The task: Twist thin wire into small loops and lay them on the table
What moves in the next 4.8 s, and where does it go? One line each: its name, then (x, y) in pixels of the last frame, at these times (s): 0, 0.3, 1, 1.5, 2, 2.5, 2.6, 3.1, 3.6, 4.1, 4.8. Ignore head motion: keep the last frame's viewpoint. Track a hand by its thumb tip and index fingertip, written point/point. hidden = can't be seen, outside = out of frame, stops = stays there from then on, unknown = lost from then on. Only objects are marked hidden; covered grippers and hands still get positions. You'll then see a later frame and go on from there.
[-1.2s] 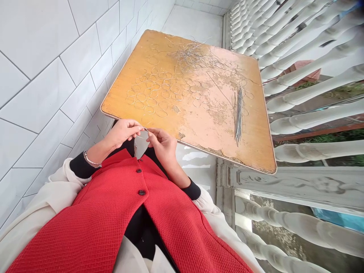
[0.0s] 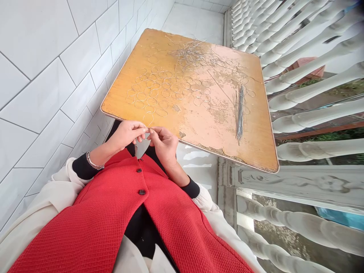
left hand: (146, 131)/(146, 135) (145, 125)/(145, 131) (146, 130)/(145, 135) (147, 131)/(147, 131) (148, 131)/(148, 133) (146, 122)/(144, 121) (147, 120)/(146, 121) (152, 122)/(148, 126) (150, 119)/(147, 122) stops
right hand: (150, 129)/(148, 132) (154, 130)/(152, 135) (154, 134)/(148, 141) (151, 128)/(149, 133) (150, 127)/(149, 130) (148, 130)/(150, 136) (146, 131)/(149, 137) (152, 127)/(152, 130) (149, 127)/(150, 132) (148, 128)/(144, 134) (146, 132)/(146, 140)

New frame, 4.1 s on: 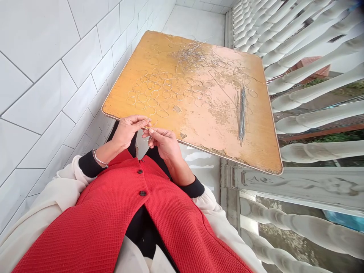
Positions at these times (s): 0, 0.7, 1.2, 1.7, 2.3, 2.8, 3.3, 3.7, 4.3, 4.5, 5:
left hand: (152, 120)/(149, 124) (150, 118)/(147, 123) (151, 124)/(149, 127) (150, 125)/(150, 128) (147, 126)/(149, 124) (149, 129)/(149, 131) (151, 124)/(150, 126) (152, 132)/(150, 134) (149, 133)/(148, 133) stops
right hand: (148, 129)/(145, 135) (147, 133)/(146, 141) (153, 125)/(149, 127) (156, 124)/(151, 128) (157, 123)/(155, 124) (158, 124)/(153, 126) (158, 124)/(154, 125) (159, 122)/(155, 123) (158, 125)/(153, 129) stops

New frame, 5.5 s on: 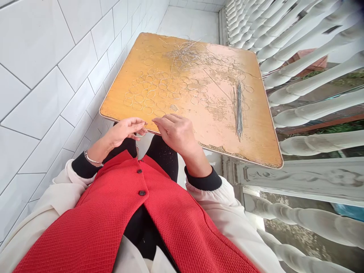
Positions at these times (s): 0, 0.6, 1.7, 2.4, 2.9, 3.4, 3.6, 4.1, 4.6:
left hand: (147, 124)/(146, 127) (146, 127)/(146, 132) (152, 117)/(150, 124) (148, 115)/(147, 125) (151, 115)/(149, 125) (151, 120)/(149, 128) (150, 121)/(151, 126) (150, 116)/(147, 123) (151, 125)/(149, 132)
right hand: (158, 122)/(152, 126) (158, 120)/(149, 124) (146, 135)/(149, 137) (147, 133)/(145, 136) (148, 132)/(147, 135) (148, 133)/(146, 137) (148, 135)/(147, 139) (149, 133)/(147, 136) (151, 131)/(146, 128)

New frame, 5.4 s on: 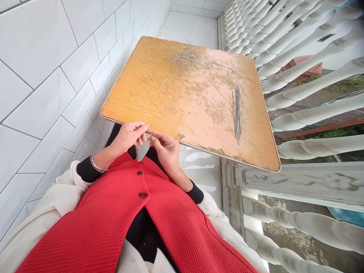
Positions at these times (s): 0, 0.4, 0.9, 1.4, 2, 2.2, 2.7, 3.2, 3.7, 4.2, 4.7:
thin silver wire with loops: (147, 131) (149, 132) (147, 133) (150, 134) (152, 137) (152, 138) (156, 135) (157, 132) stops
left hand: (149, 126)/(149, 134) (149, 128)/(148, 135) (149, 129)/(145, 137) (151, 133)/(147, 140) (153, 140)/(145, 148) (153, 139)/(147, 146) (148, 147)/(150, 147) (149, 145)/(150, 141) (148, 130)/(150, 137) (152, 131)/(155, 136) (156, 125)/(152, 130)
right hand: (151, 137)/(148, 134) (149, 137)/(147, 134) (149, 139)/(146, 136) (150, 138)/(146, 134) (154, 128)/(151, 131) (155, 125)/(154, 129) (161, 122)/(161, 129) (161, 121)/(161, 127) (167, 120)/(159, 120) (155, 131)/(154, 135) (153, 134)/(154, 139)

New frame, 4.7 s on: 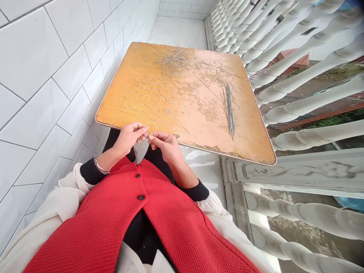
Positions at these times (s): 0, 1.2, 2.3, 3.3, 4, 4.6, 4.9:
left hand: (150, 128)/(146, 133) (148, 131)/(149, 133) (149, 125)/(146, 129) (145, 135)/(148, 134) (149, 133)/(147, 137) (150, 130)/(145, 135) (148, 130)/(146, 134)
right hand: (148, 137)/(149, 141) (155, 130)/(150, 131) (148, 137)/(150, 143) (151, 135)/(148, 139) (151, 133)/(152, 137) stops

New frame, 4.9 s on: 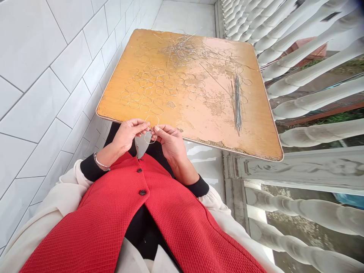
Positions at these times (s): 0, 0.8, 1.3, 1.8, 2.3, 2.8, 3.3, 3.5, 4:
left hand: (151, 124)/(148, 128) (149, 133)/(149, 130) (149, 133)/(148, 135) (145, 135)/(146, 138) (148, 134)/(146, 135) (149, 132)/(147, 134) (145, 131)/(143, 136) (145, 129)/(144, 133) (147, 133)/(146, 135)

